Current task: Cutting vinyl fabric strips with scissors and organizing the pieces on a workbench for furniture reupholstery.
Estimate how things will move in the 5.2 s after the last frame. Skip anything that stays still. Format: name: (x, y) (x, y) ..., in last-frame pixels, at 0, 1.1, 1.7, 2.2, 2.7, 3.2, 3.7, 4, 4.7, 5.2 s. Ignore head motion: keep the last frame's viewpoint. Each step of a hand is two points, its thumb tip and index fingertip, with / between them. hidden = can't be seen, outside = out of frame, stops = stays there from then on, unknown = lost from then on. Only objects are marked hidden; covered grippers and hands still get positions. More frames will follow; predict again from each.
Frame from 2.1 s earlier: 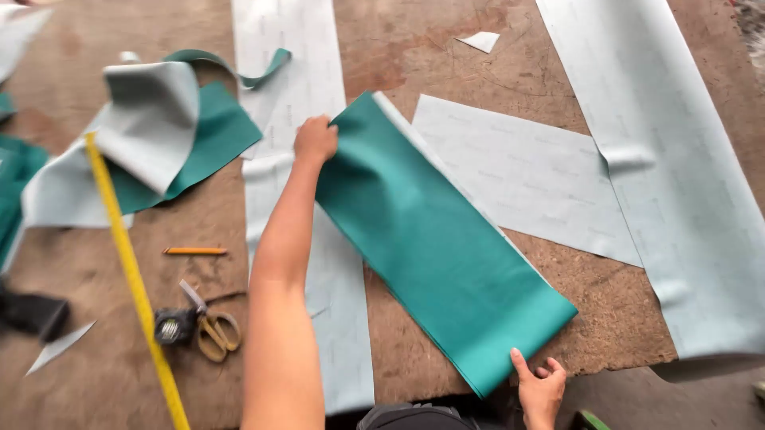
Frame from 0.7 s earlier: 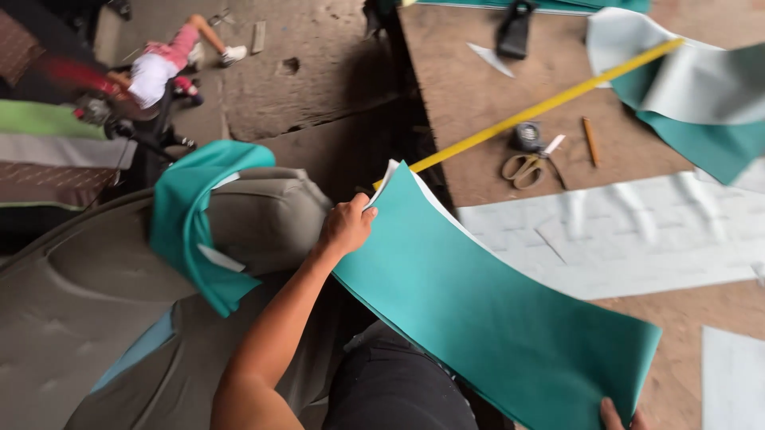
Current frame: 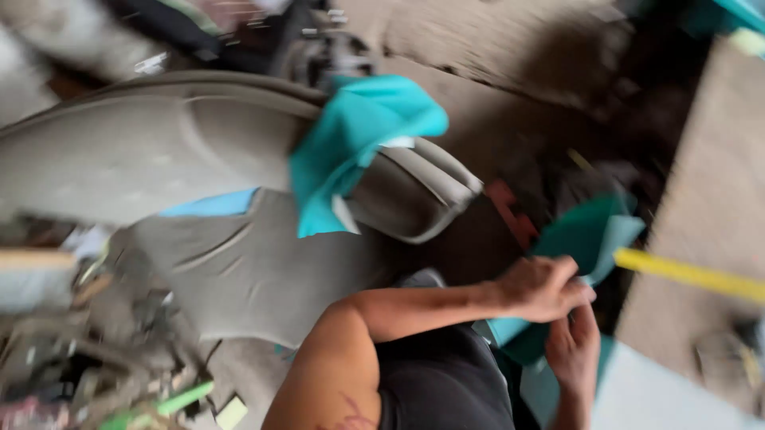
folded teal vinyl strips: (568, 257) (715, 76) outside outside outside outside outside outside outside hidden
small pale vinyl scrap: outside outside outside outside outside outside (763, 401) outside outside outside
left hand: (587, 291)/(564, 279) outside outside (671, 90)/(665, 89) (663, 226)/(672, 225) (607, 379)/(618, 393) (702, 425)/(729, 414) (738, 400)/(762, 374) outside outside
right hand: (557, 305)/(553, 299) (634, 231)/(635, 211) (611, 267)/(611, 276) (514, 265)/(509, 267) (501, 328)/(488, 324) (556, 397)/(538, 414) outside outside outside outside

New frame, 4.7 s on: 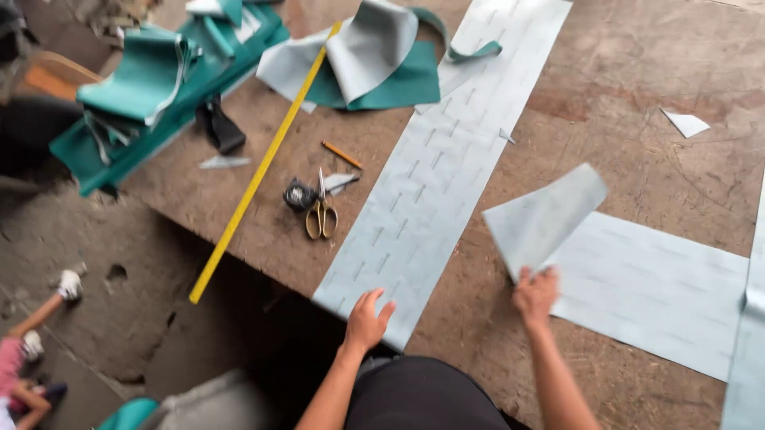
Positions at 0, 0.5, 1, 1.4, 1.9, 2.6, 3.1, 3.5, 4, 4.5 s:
long vinyl strip with pale backing: (442, 167) (442, 167) (442, 167) (442, 167) (442, 167) (442, 167) (442, 167) (459, 152) (481, 132) (465, 140)
short vinyl panel with pale backing: (622, 275) (441, 279) (441, 291) (443, 266) (472, 251) (489, 209) (472, 204) (468, 201) (474, 194) (472, 189)
left hand: (393, 307)/(383, 294) (350, 288)/(356, 274) (332, 328)/(332, 329) (336, 321)/(329, 332) (337, 317)/(336, 323) (357, 298)/(354, 306) (366, 287)/(356, 296) (356, 294)/(357, 303) (363, 293)/(360, 298) (361, 296)/(361, 295)
right hand: (526, 268)/(542, 270) (418, 374)/(409, 363) (419, 238)/(439, 214) (415, 172)/(437, 153) unknown

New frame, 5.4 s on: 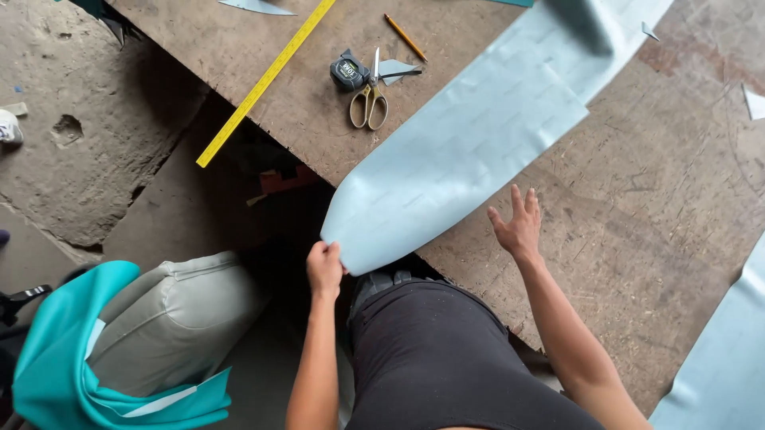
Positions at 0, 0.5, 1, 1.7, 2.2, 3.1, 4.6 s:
long vinyl strip with pale backing: (598, 36) (551, 46) (520, 74) (474, 89) (438, 119) (514, 117) (425, 237)
short vinyl panel with pale backing: (460, 161) (411, 180) (427, 162) (432, 162) (442, 180) (450, 188) (406, 270)
left hand: (334, 246)/(335, 245) (335, 224)/(334, 226) (400, 180)/(391, 176) (358, 175)/(345, 168) (378, 217)/(367, 213) (380, 228)/(366, 223) (368, 292)/(381, 296)
right hand: (488, 209)/(514, 185) (447, 222)/(459, 194) (501, 247)/(520, 228) (449, 233)/(453, 233) (468, 240)/(471, 243) (460, 264)/(470, 264) (474, 299)/(476, 298)

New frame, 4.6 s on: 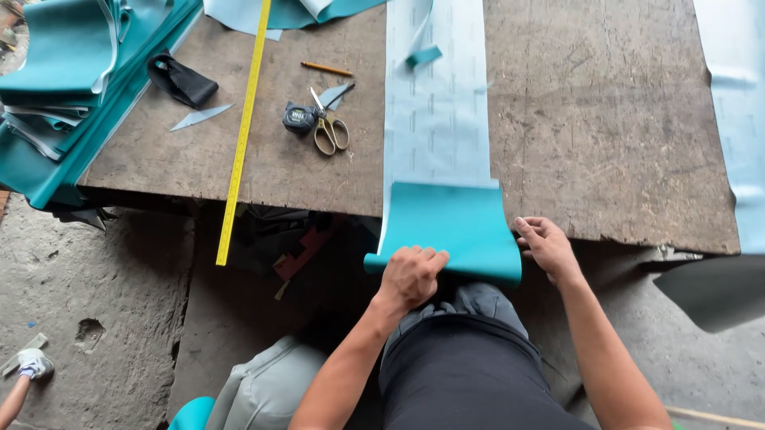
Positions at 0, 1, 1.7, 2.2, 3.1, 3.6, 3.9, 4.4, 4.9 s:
long vinyl strip with pale backing: (440, 149) (452, 77) (440, 111) (432, 106) (438, 99) (437, 108) (436, 113) (432, 145) (458, 111)
narrow teal vinyl offcut: (421, 42) (421, 42) outside (300, 19) (305, 5) stops
left hand: (425, 266)/(439, 262) (432, 81)/(442, 67) (428, 72)/(423, 45) (294, 5)/outside (414, 201)/(428, 185) (413, 201)/(427, 191) (405, 193)/(416, 181) (387, 193)/(397, 195) (444, 73)/(452, 81)
right hand: (515, 216)/(517, 219) (510, 34)/(526, 23) (476, 194)/(490, 185) (472, 200)/(484, 198) (482, 187)/(492, 183) (476, 197)/(489, 194) (471, 197)/(477, 199) (471, 206)/(472, 198) (509, 124)/(512, 115)

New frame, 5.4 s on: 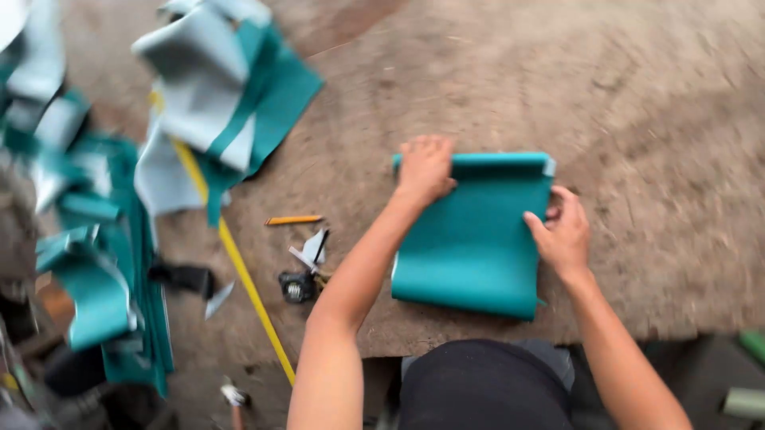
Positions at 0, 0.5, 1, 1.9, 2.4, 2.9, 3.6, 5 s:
long vinyl strip with pale backing: (470, 233) (479, 232) (418, 270) (126, 308) outside (94, 270) stops
long yellow ruler: (227, 239) (227, 239) (227, 239) (227, 239) (227, 239) (227, 239) (209, 292) (226, 310)
left hand: (452, 182)/(449, 147) (435, 220)/(436, 209) (362, 334)/(362, 318) outside outside (209, 338)/(205, 336) (225, 337)/(219, 324) (287, 328)/(278, 317)
right hand: (529, 214)/(554, 187) (563, 296)/(589, 280) (479, 391)/(488, 378) (431, 319)/(446, 302) unknown

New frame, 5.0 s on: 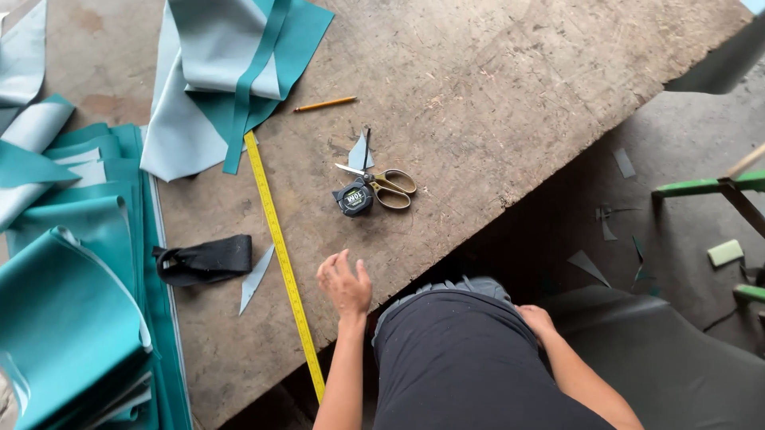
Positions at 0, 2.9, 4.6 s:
left hand: (359, 261)/(347, 249) outside outside
right hand: (509, 304)/(518, 306) (727, 327)/(725, 325) outside

